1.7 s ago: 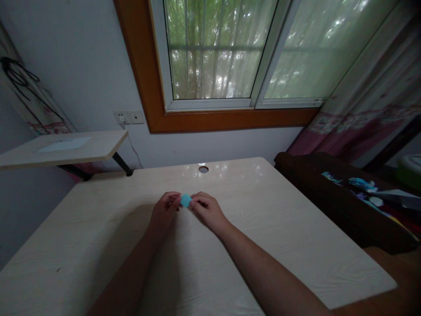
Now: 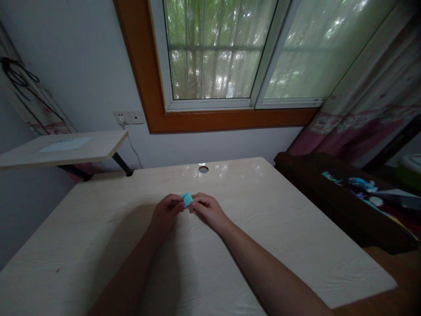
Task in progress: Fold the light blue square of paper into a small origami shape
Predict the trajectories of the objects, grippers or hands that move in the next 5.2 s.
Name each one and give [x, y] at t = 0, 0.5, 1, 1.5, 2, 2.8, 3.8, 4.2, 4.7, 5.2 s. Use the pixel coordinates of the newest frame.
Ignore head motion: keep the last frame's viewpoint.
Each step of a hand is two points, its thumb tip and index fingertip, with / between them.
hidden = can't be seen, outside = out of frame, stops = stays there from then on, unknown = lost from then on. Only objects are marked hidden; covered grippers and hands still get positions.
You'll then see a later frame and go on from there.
left hand: [184, 204]/[183, 203] [182, 202]/[180, 203] [182, 203]/[180, 204] [180, 202]/[179, 205] [183, 204]/[180, 202] [183, 203]/[178, 196] [187, 209]/[185, 208] [186, 208]/[186, 208] [186, 207]/[182, 201] [187, 208]/[184, 207]
right hand: [191, 203]/[190, 209] [189, 208]/[191, 198] [189, 206]/[188, 203] [188, 210]/[187, 198] [192, 205]/[188, 206] [190, 206]/[187, 204] [191, 202]/[191, 203] stops

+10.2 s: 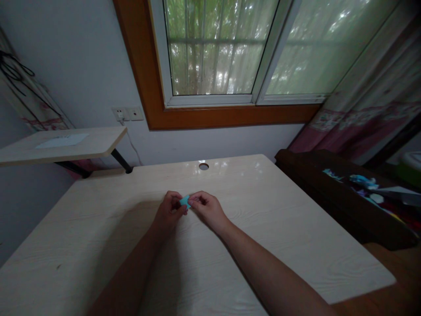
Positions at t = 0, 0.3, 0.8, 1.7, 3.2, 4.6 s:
left hand: [187, 206]/[181, 199] [187, 206]/[181, 200] [187, 205]/[181, 199] [188, 206]/[181, 199] [188, 205]/[182, 194] [188, 204]/[186, 210]
right hand: [190, 202]/[190, 201] [190, 203]/[189, 202] [189, 201]/[191, 200] [192, 200]/[195, 198] [191, 201]/[193, 196] [190, 202]/[192, 190]

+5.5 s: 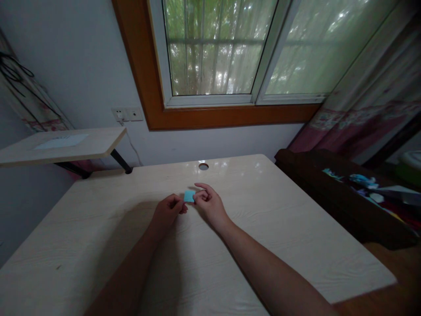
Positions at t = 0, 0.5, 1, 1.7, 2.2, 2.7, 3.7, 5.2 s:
right hand: [195, 196]/[196, 185] [194, 197]/[194, 187] [190, 202]/[190, 190] [196, 199]/[196, 186] [196, 199]/[196, 187] [190, 203]/[192, 189] [194, 202]/[193, 189] [192, 201]/[188, 193]

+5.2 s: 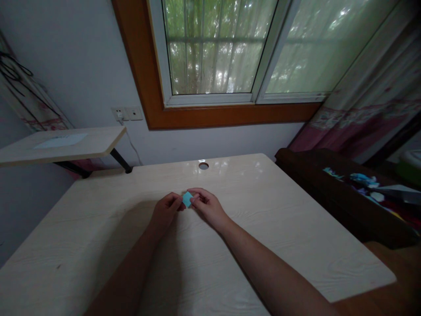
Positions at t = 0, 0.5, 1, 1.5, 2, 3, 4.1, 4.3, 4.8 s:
left hand: [182, 199]/[183, 205] [182, 198]/[183, 204] [184, 200]/[185, 205] [188, 204]/[184, 195] [186, 204]/[184, 199] [184, 203]/[186, 198] [179, 196]/[184, 198] stops
right hand: [192, 200]/[188, 192] [191, 200]/[189, 195] [191, 201]/[190, 195] [192, 199]/[194, 186] [191, 199]/[194, 196] [193, 197]/[192, 193] [190, 201]/[188, 199] stops

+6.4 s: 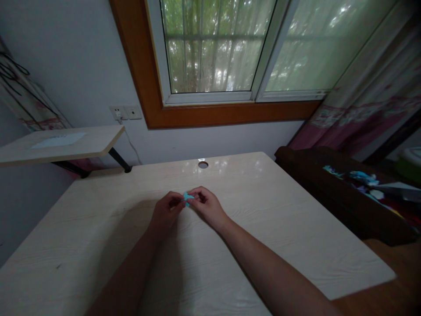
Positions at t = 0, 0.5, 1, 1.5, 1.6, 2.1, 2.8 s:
left hand: [185, 202]/[183, 200] [182, 199]/[177, 196] [185, 201]/[178, 197] [186, 202]/[180, 197] [186, 202]/[180, 197] [188, 204]/[187, 207] [189, 207]/[187, 212]

